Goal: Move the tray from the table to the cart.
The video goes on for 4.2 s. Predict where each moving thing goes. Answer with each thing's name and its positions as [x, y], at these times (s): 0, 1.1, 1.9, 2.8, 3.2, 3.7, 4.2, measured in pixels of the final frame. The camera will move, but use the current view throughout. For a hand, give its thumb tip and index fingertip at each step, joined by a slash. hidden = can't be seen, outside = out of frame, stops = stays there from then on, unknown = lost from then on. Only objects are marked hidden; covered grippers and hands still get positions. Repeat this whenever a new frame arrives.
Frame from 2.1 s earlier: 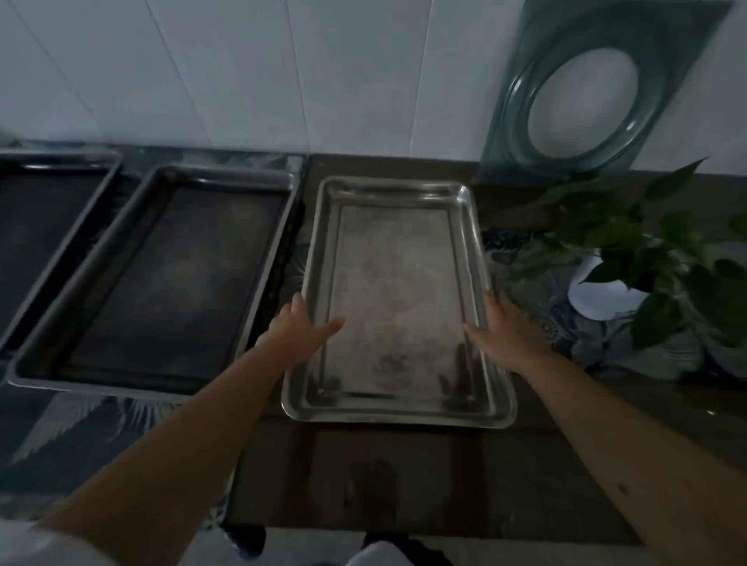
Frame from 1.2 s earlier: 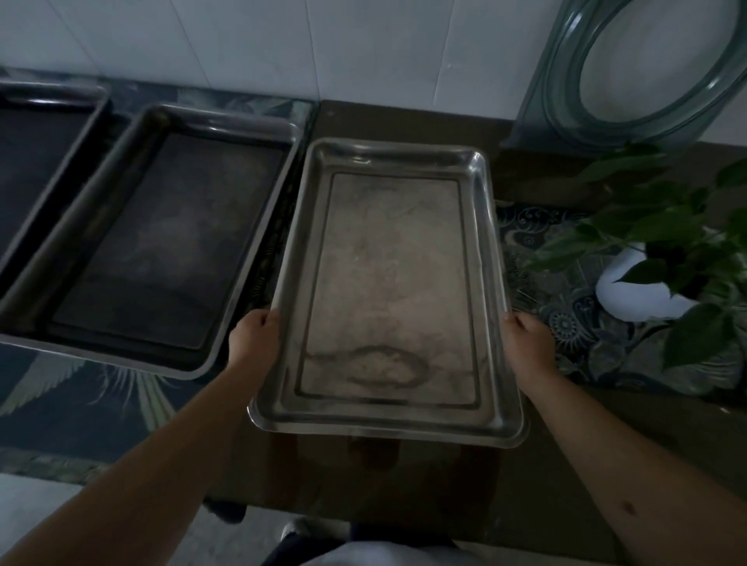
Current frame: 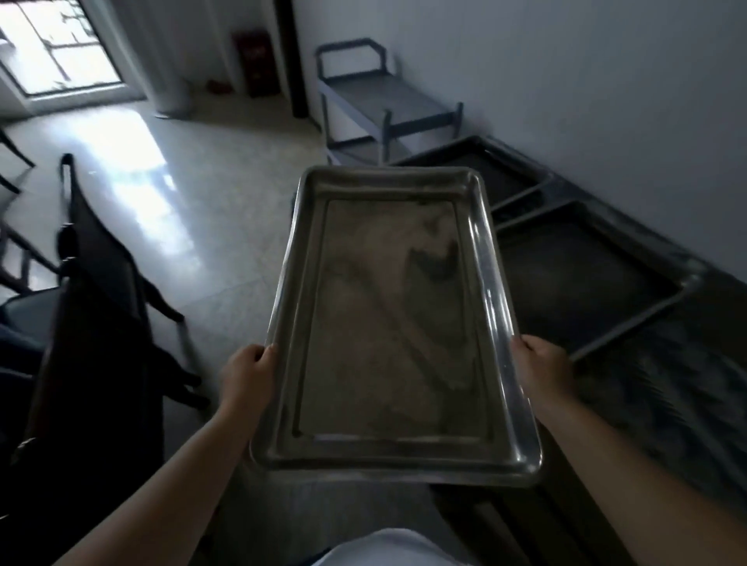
shiny silver steel tray: [392, 315] [229, 215] [240, 135] [321, 95] [339, 91] [352, 94] [362, 97]
left hand: [272, 343]/[276, 364] [136, 250]/[147, 263] [168, 138]/[173, 147] [275, 85]/[274, 93] [298, 78]/[297, 82] [311, 79]/[310, 87] [321, 86]/[322, 93]
right hand: [512, 339]/[512, 363] [309, 200]/[319, 214] [296, 139]/[299, 150] [361, 107]/[355, 110] [369, 104]/[367, 111] [384, 107]/[385, 115] [401, 105]/[401, 112]

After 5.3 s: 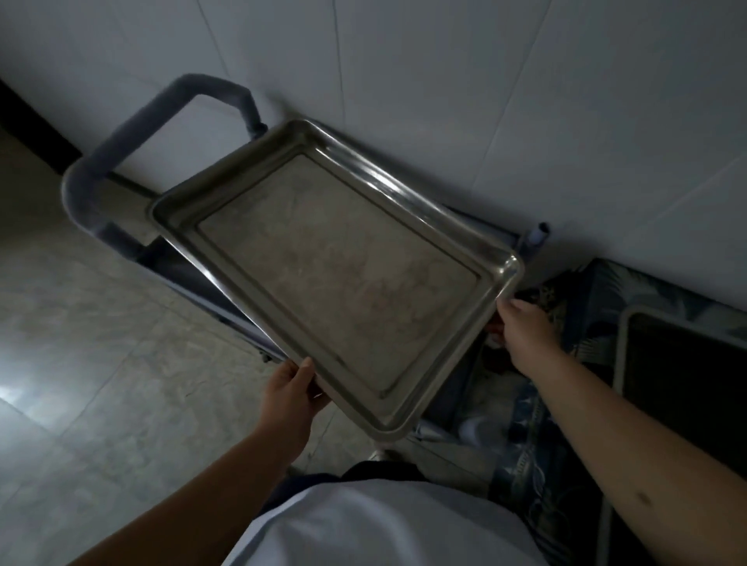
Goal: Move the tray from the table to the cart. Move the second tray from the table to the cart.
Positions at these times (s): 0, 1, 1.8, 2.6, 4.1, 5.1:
shiny silver steel tray: [336, 266] [347, 236] [370, 223] stops
left hand: [310, 361]/[326, 360] [376, 336]/[374, 347] [277, 400]/[299, 311] outside unknown
right hand: [497, 295]/[487, 306] [482, 303]/[476, 300] [315, 429]/[397, 363] outside unknown

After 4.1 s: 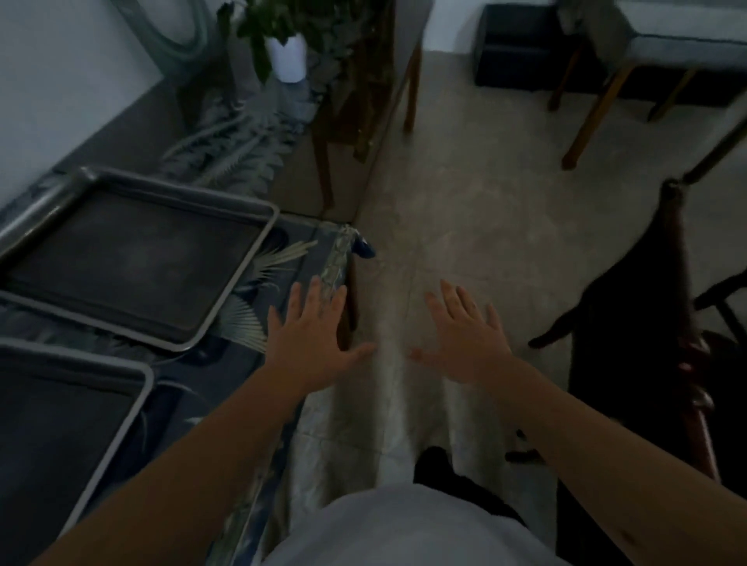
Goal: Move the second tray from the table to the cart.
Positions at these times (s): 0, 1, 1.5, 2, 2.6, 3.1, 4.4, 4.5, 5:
dark metal tray with pale worn center: [126, 257] [126, 257] [149, 243] [159, 242] [163, 233] [127, 297] outside hidden hidden
left hand: [375, 342]/[338, 283] [197, 270]/[143, 294] [155, 300]/[127, 335] [145, 313]/[163, 313] [149, 312]/[170, 311] [141, 403]/[172, 393] unknown
right hand: [404, 346]/[430, 286] [249, 229]/[232, 202] [239, 216]/[224, 190] [218, 184]/[227, 190] [227, 168]/[238, 177] [187, 197]/[194, 202] outside outside outside

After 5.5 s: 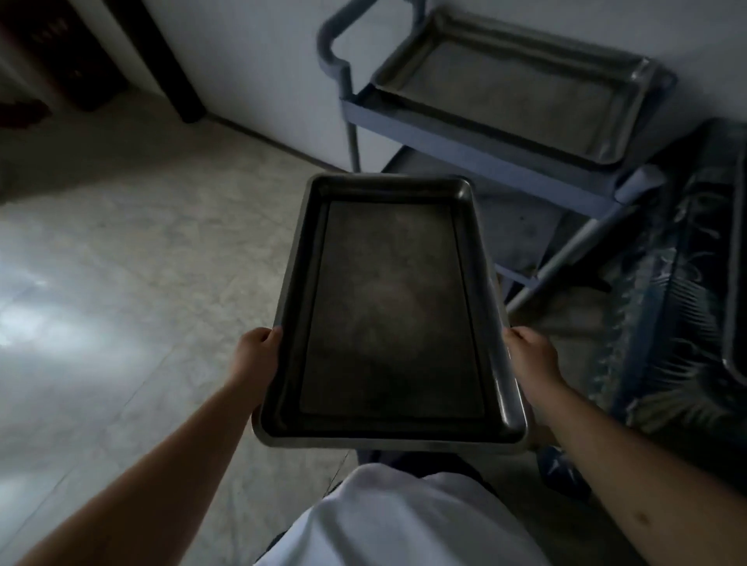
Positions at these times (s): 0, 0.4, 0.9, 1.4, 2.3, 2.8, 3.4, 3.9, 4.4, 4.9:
dark metal tray with pale worn center: [391, 307] [420, 267] [429, 246] [434, 234] [436, 227] [441, 217] [448, 207] [451, 196] [461, 192] [461, 189]
left hand: [278, 327]/[281, 354] [332, 247]/[332, 264] [357, 226]/[355, 240] [367, 224]/[365, 236] [379, 225]/[382, 234] [397, 244]/[400, 250] [421, 252]/[426, 258] [465, 246]/[467, 247] [448, 228]/[451, 222] [448, 243]/[453, 218]
right hand: [504, 329]/[498, 341] [508, 280]/[503, 290] [489, 265]/[484, 278] [489, 252]/[487, 263] [466, 285]/[464, 294] [496, 267]/[491, 271] [459, 281]/[461, 279] [506, 266]/[503, 267] [518, 256]/[522, 260] [516, 250]/[512, 253]

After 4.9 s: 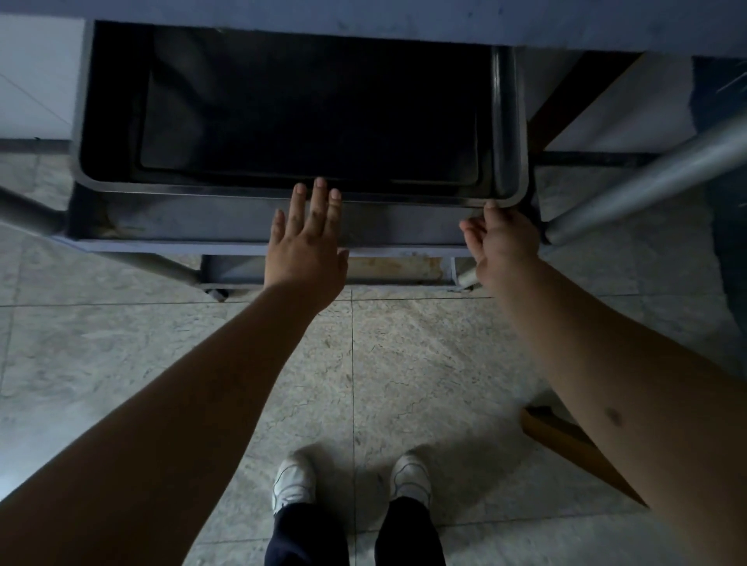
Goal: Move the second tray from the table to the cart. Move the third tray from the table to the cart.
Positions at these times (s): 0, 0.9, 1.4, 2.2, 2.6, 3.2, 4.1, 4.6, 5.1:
dark metal tray with pale worn center: [306, 99] [347, 149] stops
left hand: [346, 249]/[330, 188] outside/[217, 387] unknown
right hand: [488, 202]/[479, 210] outside/[466, 379] unknown

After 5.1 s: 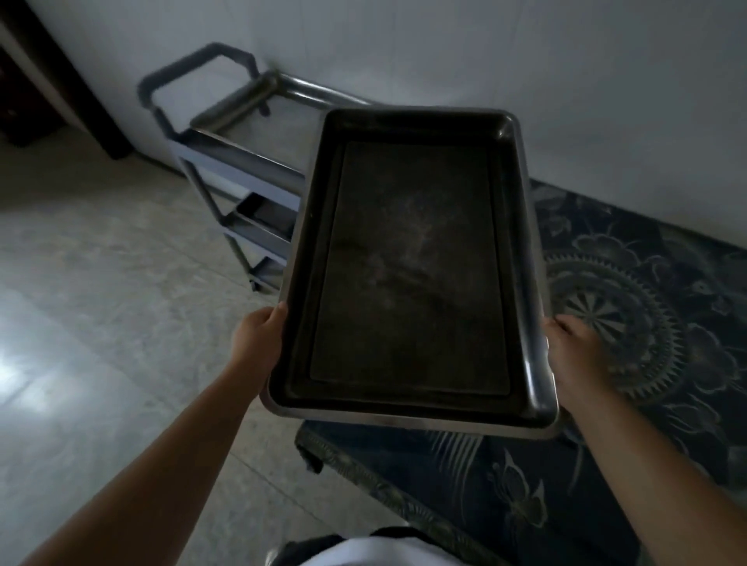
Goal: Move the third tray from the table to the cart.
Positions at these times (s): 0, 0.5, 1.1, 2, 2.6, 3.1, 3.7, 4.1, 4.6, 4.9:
dark metal tray with blackened base: [412, 266] [112, 327] [27, 316] [97, 273] [149, 314] [221, 315] [281, 298] [290, 291] stops
left hand: [283, 301]/[290, 333] outside outside [12, 279]/[4, 300] [84, 305]/[66, 323] [164, 315]/[149, 325] [238, 300]/[231, 311] [249, 295]/[247, 306] [255, 295]/[259, 301] [257, 295]/[262, 301]
right hand: [543, 320]/[536, 332] [267, 329]/[264, 344] [162, 297]/[163, 310] [166, 336]/[157, 350] [195, 393]/[182, 397] [266, 374]/[260, 379] [319, 338]/[313, 341] [331, 323]/[331, 323] [341, 308]/[344, 313] [329, 320]/[345, 320]

